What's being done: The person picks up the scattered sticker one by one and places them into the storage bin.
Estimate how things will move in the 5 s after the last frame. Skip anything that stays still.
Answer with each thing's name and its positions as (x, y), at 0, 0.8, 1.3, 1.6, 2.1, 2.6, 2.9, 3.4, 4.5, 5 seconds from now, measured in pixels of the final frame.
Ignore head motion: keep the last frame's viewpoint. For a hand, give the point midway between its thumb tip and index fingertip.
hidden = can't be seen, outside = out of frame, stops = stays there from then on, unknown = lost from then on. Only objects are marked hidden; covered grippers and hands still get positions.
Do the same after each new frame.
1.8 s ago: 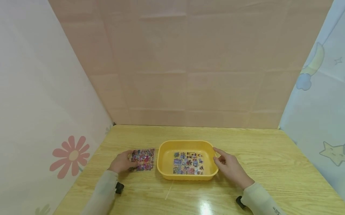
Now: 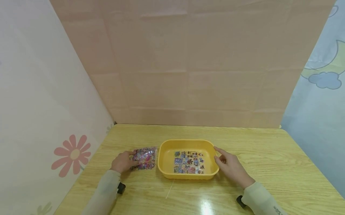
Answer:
clear sticker sheet with pink and purple cartoons: (143, 158) (143, 157) (143, 157) (142, 156) (142, 153) (145, 147) (149, 143) (156, 143) (170, 152) (174, 154)
left hand: (138, 160) (133, 160) (132, 161) (132, 158) (132, 154) (135, 148) (138, 146) (146, 146) (164, 152) (170, 152)

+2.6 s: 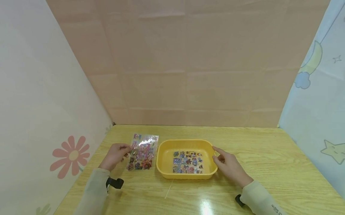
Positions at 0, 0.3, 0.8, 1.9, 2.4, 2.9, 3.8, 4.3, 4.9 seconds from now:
clear sticker sheet with pink and purple cartoons: (144, 147) (147, 143) (155, 144) (169, 152) (172, 154) (179, 157) (184, 161) stops
left hand: (133, 149) (136, 146) (144, 147) (163, 152) (168, 152) (174, 155) (175, 162) stops

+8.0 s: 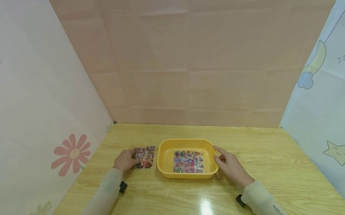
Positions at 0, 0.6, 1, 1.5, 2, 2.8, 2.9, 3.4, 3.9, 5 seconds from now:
clear sticker sheet with red and pink cartoons: (143, 157) (143, 157) (143, 158) (143, 157) (143, 153) (143, 141) (142, 138) (150, 138) (161, 146) (172, 154)
left hand: (140, 159) (139, 158) (134, 157) (132, 157) (132, 153) (132, 142) (131, 141) (138, 140) (150, 145) (168, 152)

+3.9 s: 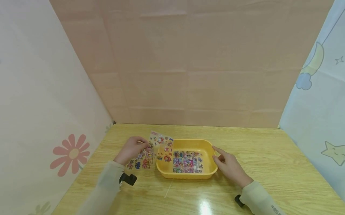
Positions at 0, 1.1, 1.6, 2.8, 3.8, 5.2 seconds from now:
clear sticker sheet with red and pink cartoons: (161, 146) (171, 154) (178, 157) (183, 161) (187, 162) (187, 162)
left hand: (150, 145) (167, 153) (170, 157) (172, 160) (169, 148) (137, 158)

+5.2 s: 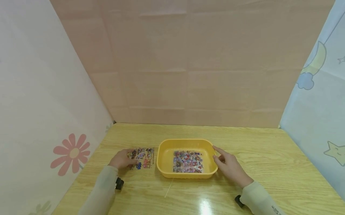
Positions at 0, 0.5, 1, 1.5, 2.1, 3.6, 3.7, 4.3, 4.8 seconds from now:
clear sticker sheet with blue and pink cartoons: (142, 158) (142, 158) (142, 158) (141, 158) (141, 157) (142, 141) (143, 141) (158, 143) (169, 151)
left hand: (137, 158) (138, 158) (138, 158) (135, 156) (132, 155) (131, 142) (132, 141) (147, 142) (160, 147)

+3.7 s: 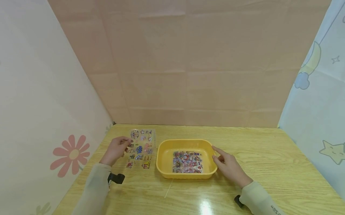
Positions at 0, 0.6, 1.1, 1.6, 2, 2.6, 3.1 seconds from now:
clear sticker sheet with blue and pink cartoons: (142, 142) (157, 144) (168, 152) (177, 156) (180, 158) (182, 160) (184, 161)
left hand: (132, 142) (147, 142) (160, 148) (171, 151) (174, 153) (174, 157) (175, 158)

